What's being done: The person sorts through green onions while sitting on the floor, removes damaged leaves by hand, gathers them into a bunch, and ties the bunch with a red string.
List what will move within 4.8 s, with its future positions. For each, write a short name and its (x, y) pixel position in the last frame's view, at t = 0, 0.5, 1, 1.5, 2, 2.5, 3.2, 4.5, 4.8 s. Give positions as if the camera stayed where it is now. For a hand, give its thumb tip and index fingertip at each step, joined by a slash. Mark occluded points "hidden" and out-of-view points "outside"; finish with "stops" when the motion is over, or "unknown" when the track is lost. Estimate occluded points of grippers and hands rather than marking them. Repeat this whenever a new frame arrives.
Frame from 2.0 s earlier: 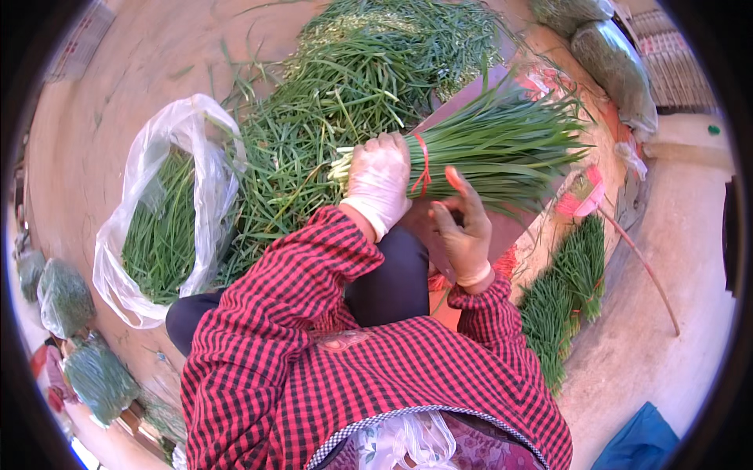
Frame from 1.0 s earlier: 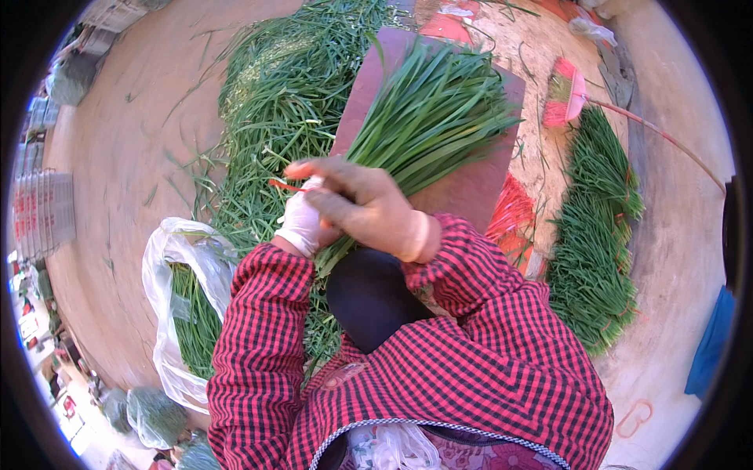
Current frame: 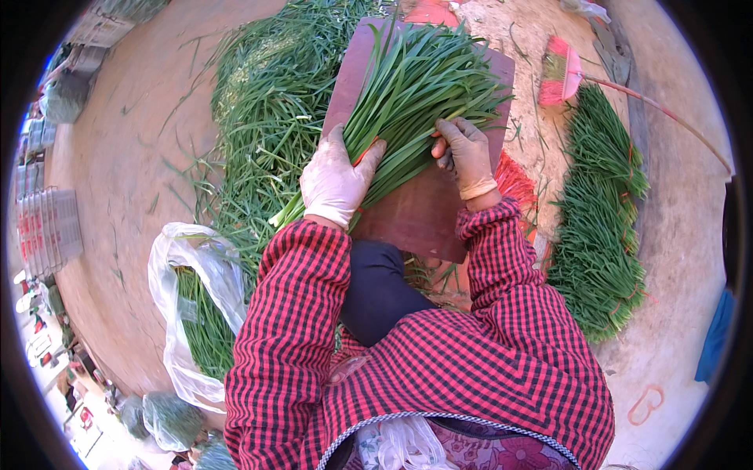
green onion bunch tied with red string: (394, 123) (396, 128) (389, 123) (392, 121) (389, 122) (391, 125) (261, 216) (406, 188) (420, 198)
single green onion leaf piece: hidden hidden hidden hidden (452, 114) (527, 117) (485, 105) stops
left hand: (379, 145)/(338, 129) (374, 137)/(338, 129) (363, 130)/(329, 124) (369, 139)/(328, 113) (370, 138)/(333, 119) (363, 182)/(318, 122) (243, 332)/(265, 290) (267, 341)/(270, 320) (342, 358)/(339, 343)
right hand: (442, 118)/(435, 134) (529, 165)/(517, 155) (463, 134)/(450, 135) (464, 127)/(451, 139) (425, 121)/(416, 125) (545, 125)/(534, 111) (338, 307)/(267, 294) (524, 186)/(493, 169) (535, 204)/(505, 185)

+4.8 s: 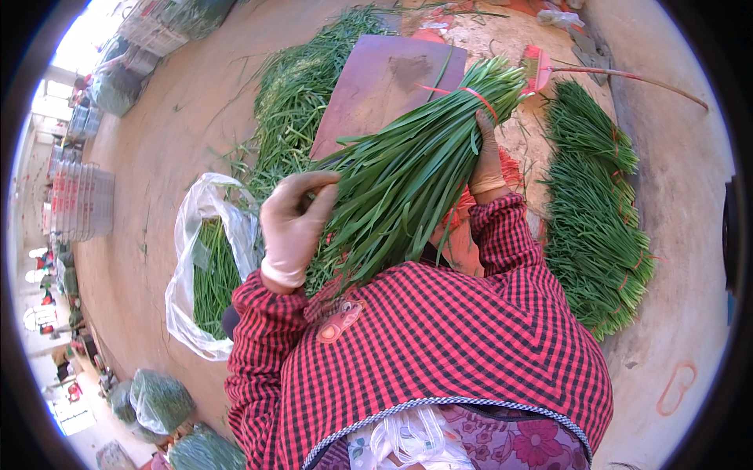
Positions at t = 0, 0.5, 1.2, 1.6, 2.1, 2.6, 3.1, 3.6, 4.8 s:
green onion bunch tied with red string: (414, 162) (406, 164) (404, 160) (414, 165) (599, 150) (579, 118) hidden hidden hidden
left hand: (327, 191)/(326, 179) (359, 192)/(355, 179) (367, 209)/(367, 211) (255, 210)/(250, 199) (262, 198)/(266, 190) (277, 240)/(279, 238) (317, 181)/(316, 177) (462, 195)/(460, 185) (455, 150)/(461, 162)
right hand: (479, 114)/(459, 111) (454, 107)/(440, 105) (457, 105)/(441, 104) (483, 130)/(469, 126) (631, 154)/(630, 163) (465, 187)/(464, 186) (471, 180)/(469, 180) (462, 196)/(460, 199) (451, 195)/(452, 193)

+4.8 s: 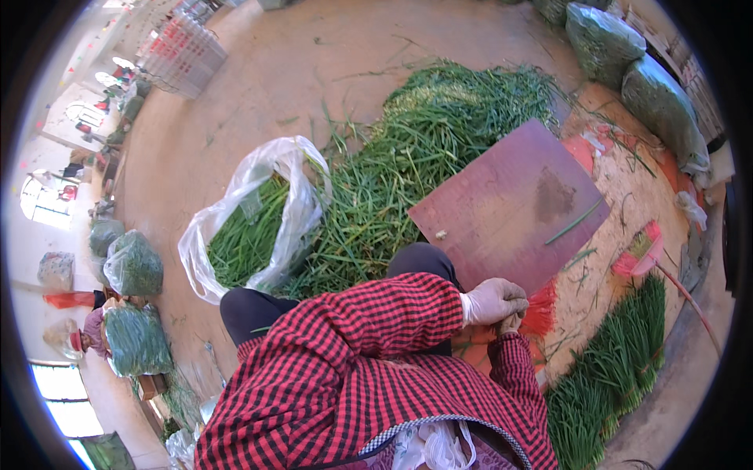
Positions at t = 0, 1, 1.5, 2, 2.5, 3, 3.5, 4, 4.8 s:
untied bunch of green onions: hidden hidden hidden (271, 246) (276, 250) (259, 236) (247, 238) (150, 272) (363, 285)
left hand: (528, 304)/(524, 314) (281, 235)/(265, 213) (299, 224)/(278, 196) (305, 244)/(293, 215) (301, 254)/(299, 230) (267, 240)/(265, 228) (250, 237)/(254, 227) (144, 262)/(135, 260) (328, 279)/(348, 271)
right hand: (495, 304)/(498, 301) (352, 198)/(332, 188) (331, 223)/(326, 221) (326, 226)/(318, 214) (321, 250)/(319, 237) (280, 209)/(282, 204) (246, 243)/(253, 222) (272, 222)/(291, 205) (367, 303)/(366, 252)

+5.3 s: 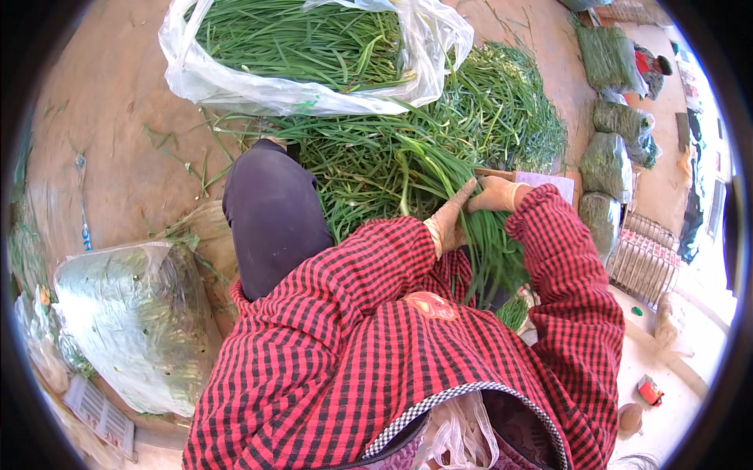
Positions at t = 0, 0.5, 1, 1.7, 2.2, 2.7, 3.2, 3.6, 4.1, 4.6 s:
untied bunch of green onions: (473, 211) (446, 223) (471, 196) (378, 225) (382, 257) (384, 271) (386, 276) (389, 262) stops
left hand: (466, 175)/(489, 193) (452, 194)/(458, 203) (440, 268)/(444, 239) (352, 319)/(352, 284) (356, 339)/(362, 291) (355, 353)/(358, 297) (363, 352)/(367, 302) (349, 351)/(359, 302) (352, 346)/(359, 302) (344, 352)/(358, 304)
right hand: (467, 208)/(482, 192) (444, 235)/(456, 222) (556, 155)/(538, 132) (517, 193)/(518, 168) (454, 245)/(456, 203) (494, 166)/(490, 158) (435, 255)/(424, 234) (527, 158)/(511, 152) (461, 243)/(448, 224) (505, 183)/(500, 179)

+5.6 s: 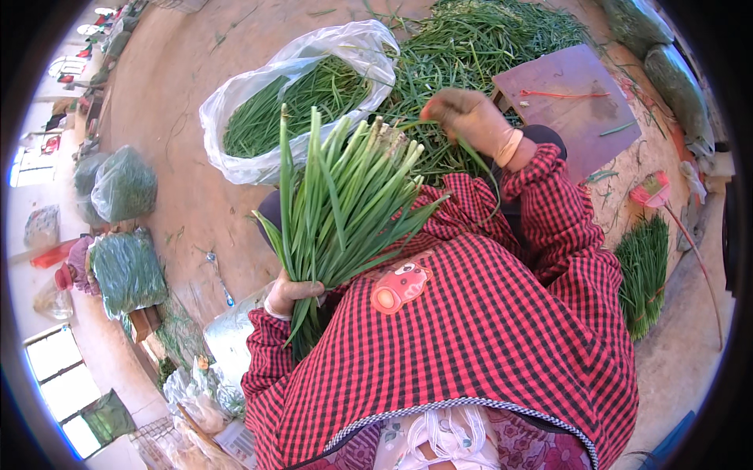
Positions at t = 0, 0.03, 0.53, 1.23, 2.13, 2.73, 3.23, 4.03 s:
untied bunch of green onions: (335, 217) (332, 218) (323, 210) (320, 209) (334, 220) (333, 226) (333, 219) (342, 223)
left hand: (315, 288)/(324, 255) (314, 289)/(323, 256) (306, 279)/(331, 248) (312, 284)/(337, 255) (320, 296)/(329, 268) (316, 295)/(330, 267) (318, 294)/(330, 266) (331, 294)/(334, 250)
right hand: (432, 109)/(429, 112) (438, 102)/(436, 104) (390, 147)/(385, 149) (382, 174)/(376, 130) (398, 144)/(390, 133) (426, 99)/(411, 88) (398, 144)/(386, 148) (411, 146)/(410, 145)

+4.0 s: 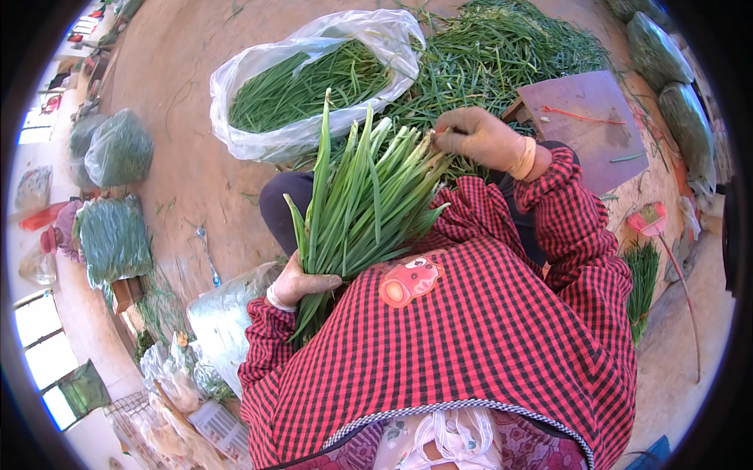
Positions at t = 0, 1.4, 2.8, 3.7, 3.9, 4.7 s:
untied bunch of green onions: (353, 211) (301, 183) (483, 102) (475, 114) (480, 116) (502, 119)
left hand: (335, 284)/(340, 238) (298, 257)/(323, 235) (356, 65)/(362, 63) (402, 73)/(388, 71) (397, 77)/(393, 78) (384, 78)/(372, 61)
right hand: (437, 144)/(435, 142) (448, 135)/(445, 148) (503, 162)/(476, 126) (487, 172)/(471, 136) (498, 173)/(480, 134) (517, 175)/(494, 139)

